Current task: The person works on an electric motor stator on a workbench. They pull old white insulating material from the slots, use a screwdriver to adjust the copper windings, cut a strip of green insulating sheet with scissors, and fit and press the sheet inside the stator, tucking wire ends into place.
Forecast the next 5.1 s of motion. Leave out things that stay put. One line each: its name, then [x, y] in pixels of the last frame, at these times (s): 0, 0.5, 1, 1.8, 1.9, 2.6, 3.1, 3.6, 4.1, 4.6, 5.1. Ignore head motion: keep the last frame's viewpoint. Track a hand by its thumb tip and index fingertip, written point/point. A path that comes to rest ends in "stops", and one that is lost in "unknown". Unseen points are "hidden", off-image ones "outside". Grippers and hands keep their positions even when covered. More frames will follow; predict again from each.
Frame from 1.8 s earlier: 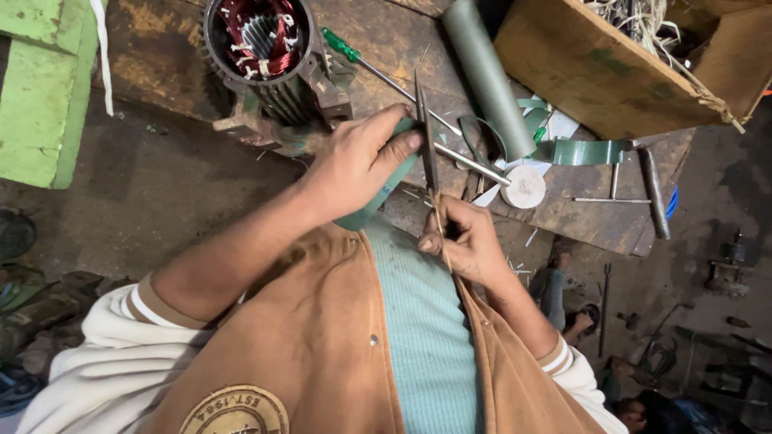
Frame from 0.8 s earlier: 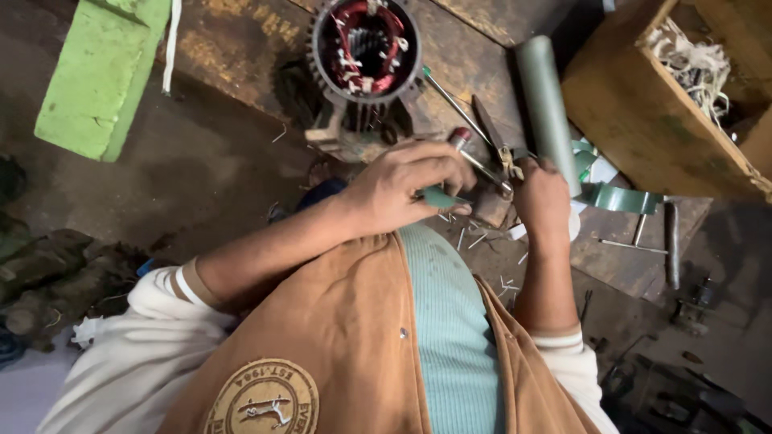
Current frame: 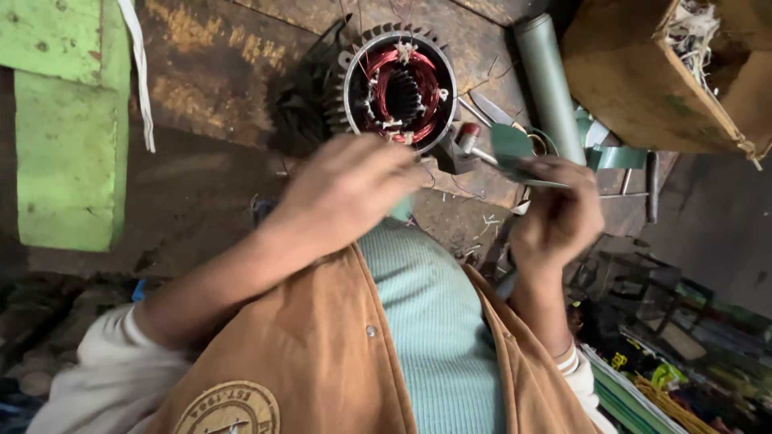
electric motor stator with copper windings: [399, 94] [408, 128] [409, 95] [396, 89] [397, 92] [395, 89] [395, 94] [388, 91] [385, 90] [390, 94] [388, 82]
green insulating strip: [519, 157] [489, 217] [416, 132] [398, 133] [396, 136] [429, 120] [438, 105] [429, 115] [423, 116] [418, 121] hidden
green insulating strip: [401, 207] [453, 101] [373, 98] [363, 146] [356, 135] [375, 153] [336, 141] [352, 146] [357, 139] [342, 142] [365, 190]
left hand: [408, 190]/[415, 173] [440, 87]/[456, 61] [402, 88]/[383, 72] [358, 122]/[378, 107] [351, 117]/[370, 102] [371, 137]/[379, 121] [364, 136]/[348, 116] [367, 131]/[354, 104] [370, 131]/[360, 108] [368, 132]/[347, 113] [382, 159]/[393, 140]
right hand: [544, 176]/[544, 172] [499, 240]/[511, 230] [435, 144]/[425, 132] [422, 145]/[407, 129] [417, 152]/[399, 132] [446, 134]/[426, 122] [431, 121]/[463, 103] [422, 134]/[433, 94] [418, 129]/[428, 89] [424, 119]/[435, 95] [450, 127]/[443, 122]

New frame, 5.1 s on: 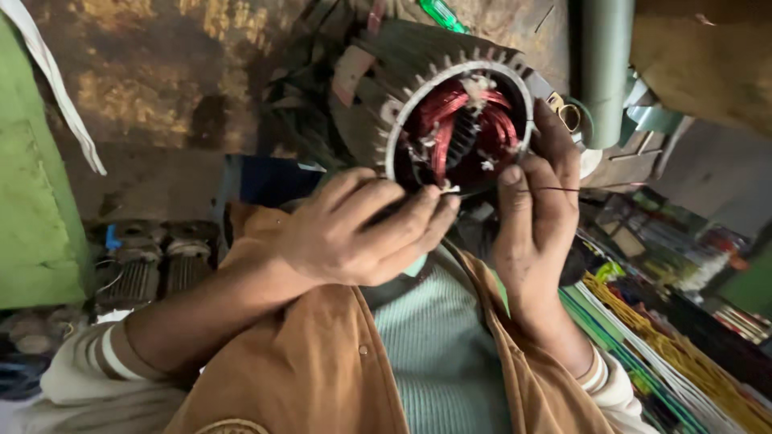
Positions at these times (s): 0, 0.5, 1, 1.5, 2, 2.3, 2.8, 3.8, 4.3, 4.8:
electric motor stator with copper windings: [444, 118] [446, 122] [446, 125] [447, 120] [477, 128] [476, 133] [474, 130] [476, 136] [476, 136] [466, 125]
green insulating strip: hidden hidden hidden hidden hidden [495, 179] [489, 161] [401, 217] [450, 198] [486, 168]
green insulating strip: [415, 264] [419, 270] [429, 265] [427, 260] [442, 237] [441, 232] [452, 238] [367, 265] [425, 267] [470, 251]
left hand: [432, 219]/[448, 199] [433, 232]/[454, 193] [433, 232]/[454, 192] [428, 230]/[453, 196] [428, 248]/[465, 192] [433, 225]/[456, 183] [442, 216]/[483, 174] [386, 216]/[393, 229] [433, 226]/[449, 211] [463, 208]/[482, 187]
right hand: [512, 167]/[500, 153] [520, 178]/[506, 151] [513, 167]/[503, 142] [522, 174]/[510, 181] [490, 184]/[504, 170] [497, 165]/[516, 151] [531, 103]/[551, 93] [543, 119]/[553, 123] [553, 104]/[572, 93] [500, 162]/[511, 156]

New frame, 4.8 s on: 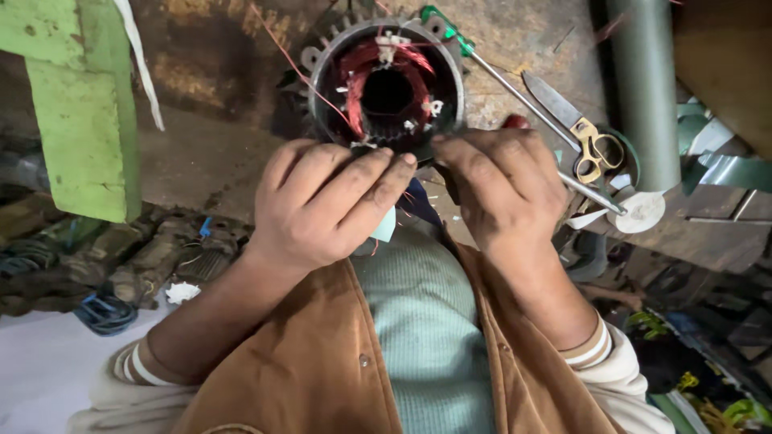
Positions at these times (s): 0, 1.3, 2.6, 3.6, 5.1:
electric motor stator with copper windings: [386, 92] [389, 90] [398, 102] [371, 105] [393, 89]
green insulating strip: [416, 145] [361, 121] [352, 132] hidden [396, 145]
green insulating strip: [384, 225] [341, 213] [310, 193] [307, 165] [349, 187]
left hand: [383, 178]/[400, 157] [354, 172]/[356, 154] [355, 175]/[333, 138] [333, 147]/[327, 120] [345, 165]/[362, 138]
right hand: [452, 153]/[445, 136] [460, 152]/[466, 137] [450, 140]/[452, 132] [413, 144]/[425, 125] [427, 155]/[402, 139]

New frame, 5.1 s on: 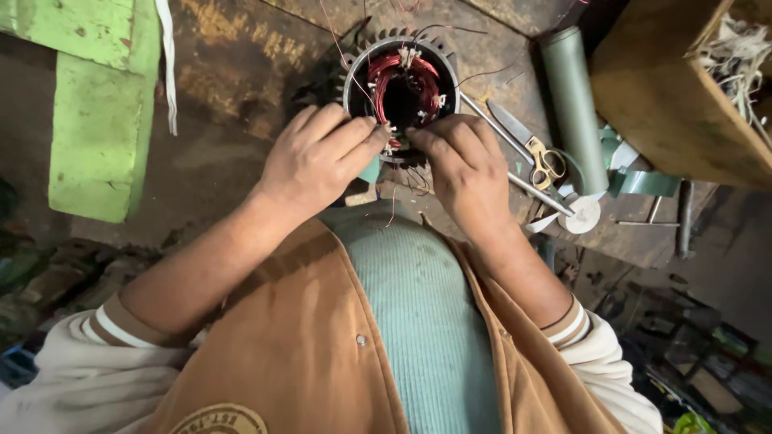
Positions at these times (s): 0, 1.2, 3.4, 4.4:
electric motor stator with copper windings: [402, 96] [393, 86] [383, 96] [439, 103]
green insulating strip: [369, 170] [409, 31] [369, 52] hidden
left hand: [366, 151]/[382, 129] [448, 238]/[466, 209] [359, 65]/[340, 63] [392, 61]/[395, 50]
right hand: [429, 146]/[414, 129] [454, 34]/[454, 19] [401, 47]/[410, 38] [473, 79]/[470, 67]

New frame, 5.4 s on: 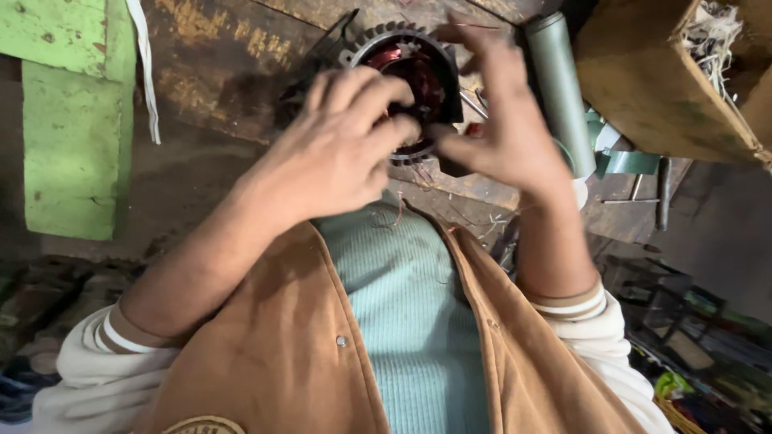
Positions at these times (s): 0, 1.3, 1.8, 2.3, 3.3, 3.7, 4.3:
electric motor stator with copper windings: [408, 87] [395, 101] [395, 101] [395, 101] [410, 103] [410, 103] [405, 85]
brass-handled scissors: hidden [511, 120] [542, 167] [520, 205] [451, 167] [465, 197] [501, 194]
left hand: [392, 156]/[410, 121] [395, 251]/[369, 205] unknown
right hand: [442, 120]/[459, 16] [541, 151]/[537, 136] [532, 198]/[536, 205] [528, 263]/[525, 260] [469, 203]/[476, 235] [471, 252]/[492, 258] [560, 291]/[564, 266]

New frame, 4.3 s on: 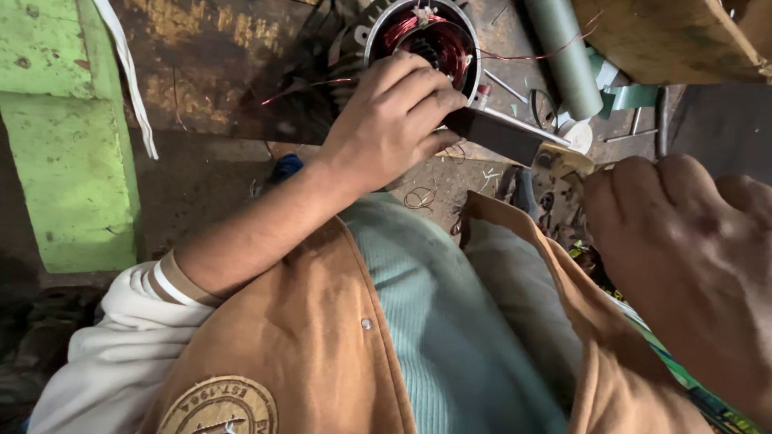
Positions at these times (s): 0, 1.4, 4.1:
electric motor stator with copper windings: [422, 51] [411, 64] [418, 62]
brass-handled scissors: [537, 149] [497, 84] [522, 103]
left hand: [445, 142]/[456, 100] [404, 146]/[413, 96] [400, 45]/[367, 5]
right hand: [618, 235]/[622, 211] [511, 133]/[517, 111] outside

